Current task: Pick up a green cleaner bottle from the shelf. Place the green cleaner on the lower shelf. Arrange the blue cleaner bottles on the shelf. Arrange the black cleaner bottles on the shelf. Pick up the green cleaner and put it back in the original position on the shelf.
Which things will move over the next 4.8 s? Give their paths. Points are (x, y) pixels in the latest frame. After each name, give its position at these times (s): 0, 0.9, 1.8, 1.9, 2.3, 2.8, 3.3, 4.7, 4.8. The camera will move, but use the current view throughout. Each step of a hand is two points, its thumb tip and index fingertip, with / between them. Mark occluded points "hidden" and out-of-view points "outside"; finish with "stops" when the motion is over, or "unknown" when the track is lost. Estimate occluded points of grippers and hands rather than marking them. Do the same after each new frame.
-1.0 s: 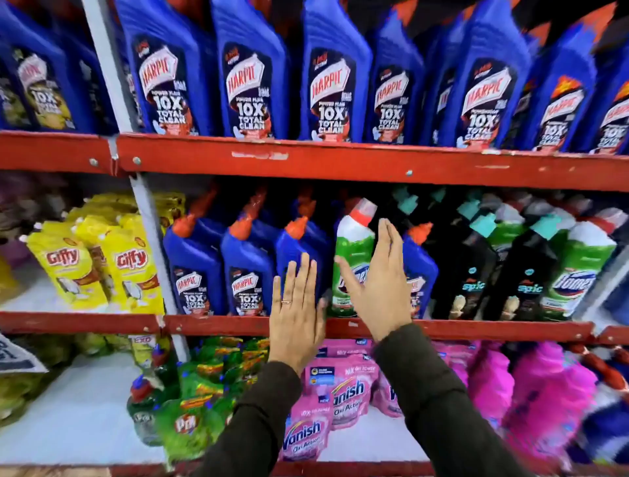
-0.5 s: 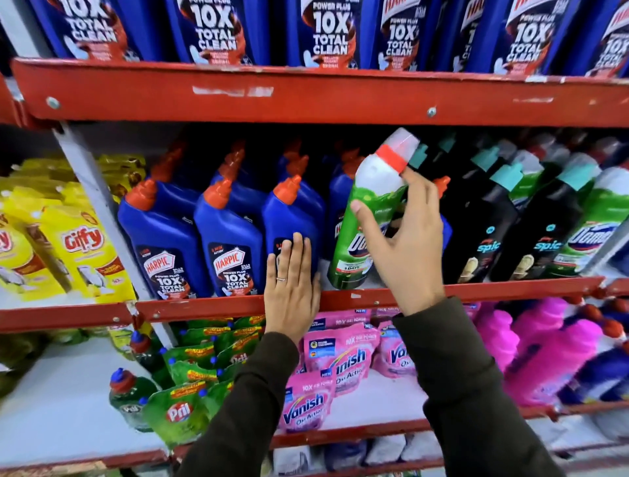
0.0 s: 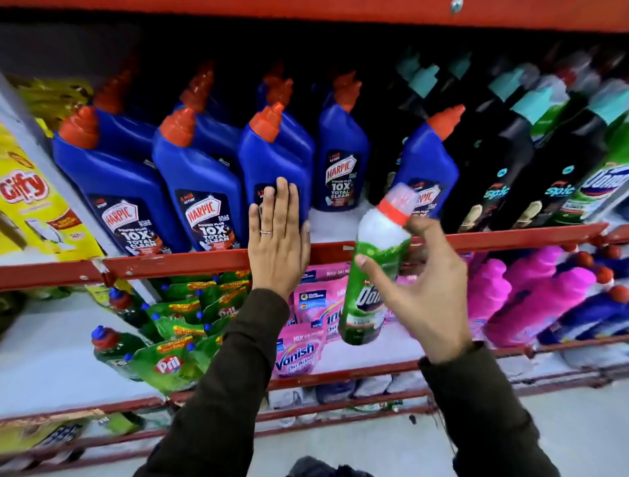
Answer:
green Domex cleaner bottle: (375, 268) (362, 330) (360, 334) (360, 334) (360, 334) (360, 334) (360, 334) (365, 331) (382, 320)
blue Harpic cleaner bottle: (425, 174) (425, 174) (347, 180) (340, 180) (348, 186) stops
black Spic cleaner bottle: (558, 170) (558, 170) (558, 170) (558, 170) (558, 170) (557, 169) (544, 161) (423, 176) (423, 176)
right hand: (360, 256)/(396, 224) (346, 332)/(381, 288) (325, 165)/(365, 149) (318, 168)/(359, 147) (469, 118)/(511, 100) (550, 141)/(601, 131) (527, 124)/(597, 107) (350, 328)/(381, 306) (368, 310)/(401, 291)

